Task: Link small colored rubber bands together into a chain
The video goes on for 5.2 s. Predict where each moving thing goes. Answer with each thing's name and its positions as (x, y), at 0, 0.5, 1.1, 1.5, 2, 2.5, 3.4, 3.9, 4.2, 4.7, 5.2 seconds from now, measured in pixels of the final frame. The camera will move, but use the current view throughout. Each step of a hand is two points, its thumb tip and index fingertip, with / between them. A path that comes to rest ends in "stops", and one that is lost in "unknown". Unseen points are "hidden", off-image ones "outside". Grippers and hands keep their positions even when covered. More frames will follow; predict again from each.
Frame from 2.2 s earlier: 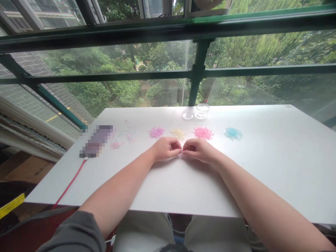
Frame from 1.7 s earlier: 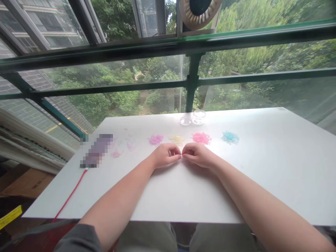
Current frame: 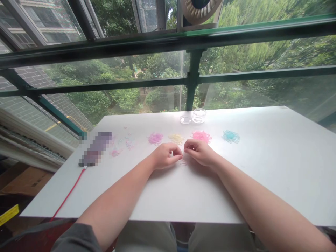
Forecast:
left hand: (180, 157)/(181, 158) (179, 153)/(177, 155) (181, 158)/(179, 158) (179, 156)/(178, 157) (175, 149)/(174, 151) (174, 149)/(173, 150) (179, 160)/(178, 161) (179, 155)/(177, 157) (180, 154)/(178, 156) stops
right hand: (187, 151)/(186, 153) (185, 156)/(186, 158) (183, 154)/(186, 155) (185, 156)/(188, 156) (187, 161)/(190, 161) (187, 160)/(189, 160) (186, 153)/(188, 154) (186, 156)/(188, 157) stops

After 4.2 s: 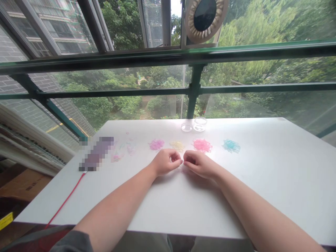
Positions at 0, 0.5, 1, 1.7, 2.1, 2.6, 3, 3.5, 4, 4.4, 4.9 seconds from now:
left hand: (181, 162)/(179, 163) (180, 163)/(179, 164) (181, 161)/(181, 163) (177, 154)/(177, 155) (182, 162)/(181, 163) (182, 162)/(182, 163) (180, 157)/(180, 159) (182, 160)/(180, 162) (179, 153)/(177, 158) (181, 156)/(180, 159) (181, 157)/(180, 159)

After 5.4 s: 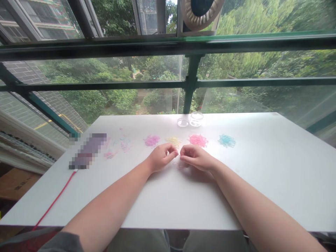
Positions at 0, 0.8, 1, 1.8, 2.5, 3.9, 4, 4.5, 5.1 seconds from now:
pink rubber band chain: (179, 157) (178, 152) (175, 152) (177, 153) (179, 154) (179, 151) (178, 161) (179, 164) (179, 164)
left hand: (178, 154)/(176, 155) (174, 147)/(173, 150) (167, 140)/(168, 144) (174, 149)/(172, 151) (177, 155)/(175, 157) (175, 152)/(175, 153) (175, 153)/(174, 153) (173, 160)/(173, 159) (171, 158)/(174, 158)
right hand: (180, 159)/(184, 159) (182, 156)/(185, 157) (182, 156)/(185, 158) (181, 154)/(183, 155) (182, 152)/(183, 154) (186, 146)/(184, 149) (192, 141)/(190, 143) (201, 138)/(199, 135) (207, 139)/(199, 135)

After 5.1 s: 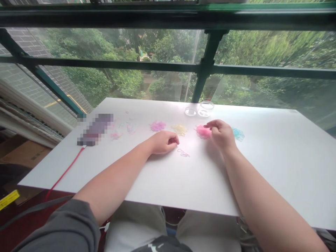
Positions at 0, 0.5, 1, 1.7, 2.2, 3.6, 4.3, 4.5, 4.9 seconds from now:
pink rubber band chain: (182, 151) (185, 152) (182, 153) (182, 144) (182, 141) (183, 143) (184, 148) stops
left hand: (175, 145)/(177, 146) (178, 152)/(181, 147) (176, 149)/(177, 150) (180, 140)/(177, 143) (181, 140)/(177, 143) (182, 143)/(180, 143) (183, 149)/(181, 148) stops
right hand: (214, 130)/(206, 126) (212, 126)/(206, 121) (209, 129)/(206, 124) (212, 129)/(205, 127) (183, 145)/(182, 142) (186, 144)/(185, 145) (188, 147)/(190, 148) stops

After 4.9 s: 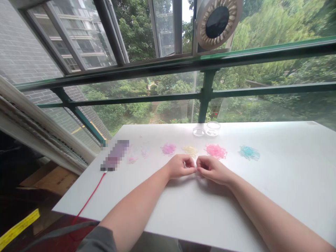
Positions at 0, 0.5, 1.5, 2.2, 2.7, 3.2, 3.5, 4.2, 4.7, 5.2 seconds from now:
pink rubber band chain: (196, 170) (196, 172) (196, 175) (194, 169) (191, 164) (192, 166) (191, 165) (193, 166) stops
left hand: (197, 171)/(193, 170) (198, 175)/(195, 172) (198, 179)/(194, 175) (192, 170)/(188, 171) (190, 162)/(187, 161) (190, 163)/(188, 163) (187, 161)/(188, 162) (190, 164)/(189, 163) (187, 162)/(187, 160) (190, 165)/(190, 164)
right hand: (199, 171)/(202, 172) (197, 168)/(202, 170) (197, 170)/(199, 171) (196, 162)/(197, 164) (195, 164)/(196, 165) (195, 166)/(195, 166) (195, 166)/(195, 167) (196, 166)/(196, 167) (197, 164)/(197, 165) (198, 164)/(198, 164)

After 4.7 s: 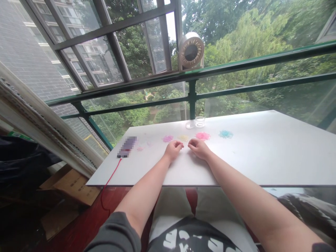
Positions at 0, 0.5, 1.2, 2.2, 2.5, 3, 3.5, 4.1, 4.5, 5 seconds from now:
pink rubber band chain: (186, 147) (187, 148) (188, 151) (189, 149) (189, 151) (189, 151) (190, 152) stops
left hand: (182, 146)/(183, 145) (184, 148)/(184, 148) (186, 150)/(187, 149) (186, 149)/(186, 147) (185, 148)/(185, 147) (185, 149)/(185, 148) (185, 148)/(185, 149) (153, 153)/(147, 141) (151, 136)/(148, 132) (153, 137)/(154, 138)
right hand: (190, 146)/(189, 147) (190, 146)/(190, 146) (211, 137)/(210, 137) (197, 143)/(195, 144) (204, 140)/(202, 140) (205, 140)/(203, 140) unknown

